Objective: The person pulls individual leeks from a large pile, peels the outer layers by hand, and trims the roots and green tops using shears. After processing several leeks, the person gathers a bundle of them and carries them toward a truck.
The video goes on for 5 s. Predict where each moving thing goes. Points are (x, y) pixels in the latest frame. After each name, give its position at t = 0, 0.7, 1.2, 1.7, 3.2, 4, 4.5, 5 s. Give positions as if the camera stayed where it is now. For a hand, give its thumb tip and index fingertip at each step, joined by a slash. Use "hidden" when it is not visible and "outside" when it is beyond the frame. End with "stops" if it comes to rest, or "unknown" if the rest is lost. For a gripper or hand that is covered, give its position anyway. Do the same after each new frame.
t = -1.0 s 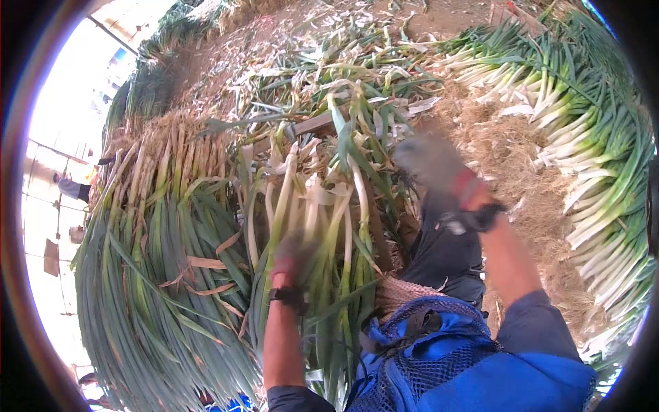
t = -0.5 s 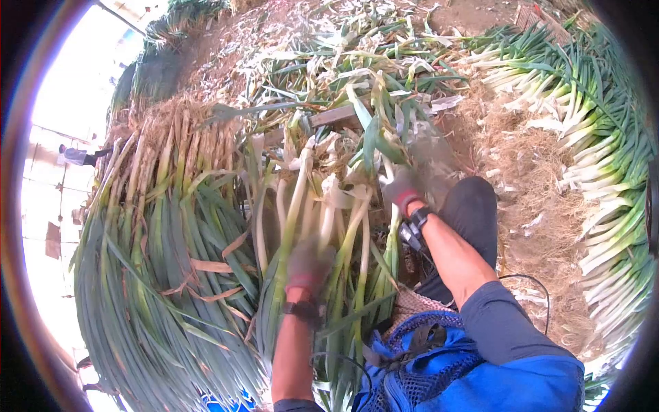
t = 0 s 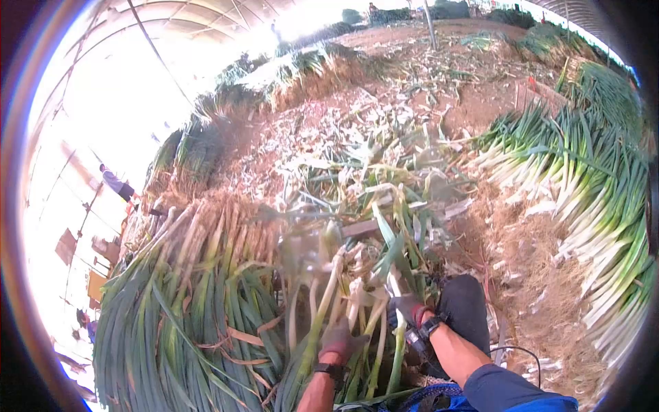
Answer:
bunch of leeks: (357, 324) (365, 325) (362, 327) (314, 334) (293, 349) (295, 356) (324, 367) (347, 371)
left hand: (368, 338)/(346, 322) (371, 335)/(363, 335) (362, 337)/(359, 337) (320, 362)/(320, 344) (331, 397)/(277, 366) (325, 386)/(292, 368) (344, 379)/(310, 365) (356, 388)/(328, 372)
right hand: (390, 300)/(391, 305) (372, 307)/(368, 309) (367, 308)/(363, 314) (321, 325)/(316, 320) (287, 363)/(280, 363) (295, 379)/(295, 369) (318, 334)/(321, 327) (323, 340)/(327, 312)

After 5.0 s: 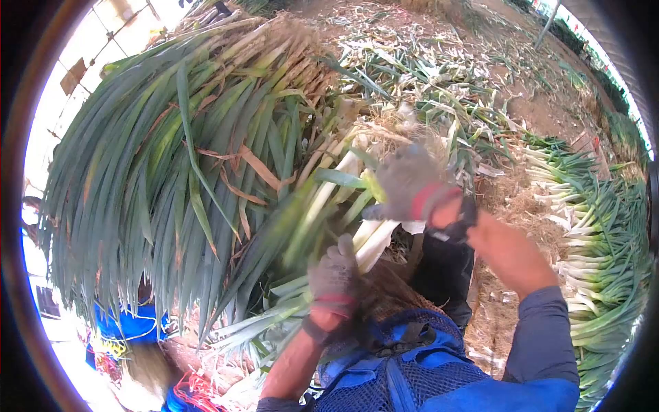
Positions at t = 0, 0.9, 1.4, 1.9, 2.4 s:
bunch of leeks: (366, 247) (374, 253) (365, 252) (341, 250) (351, 234)
single long leek: (316, 209) (317, 217) (309, 226) (328, 232) (336, 213)
left hand: (363, 273)/(345, 240) (365, 279)/(353, 249) (360, 283)/(345, 242) (349, 269)/(320, 220) (359, 263)/(331, 220)
right hand: (371, 195)/(389, 167) (360, 187)/(343, 167) (355, 199)/(352, 195) (362, 218)/(360, 215) (395, 126)/(385, 121)

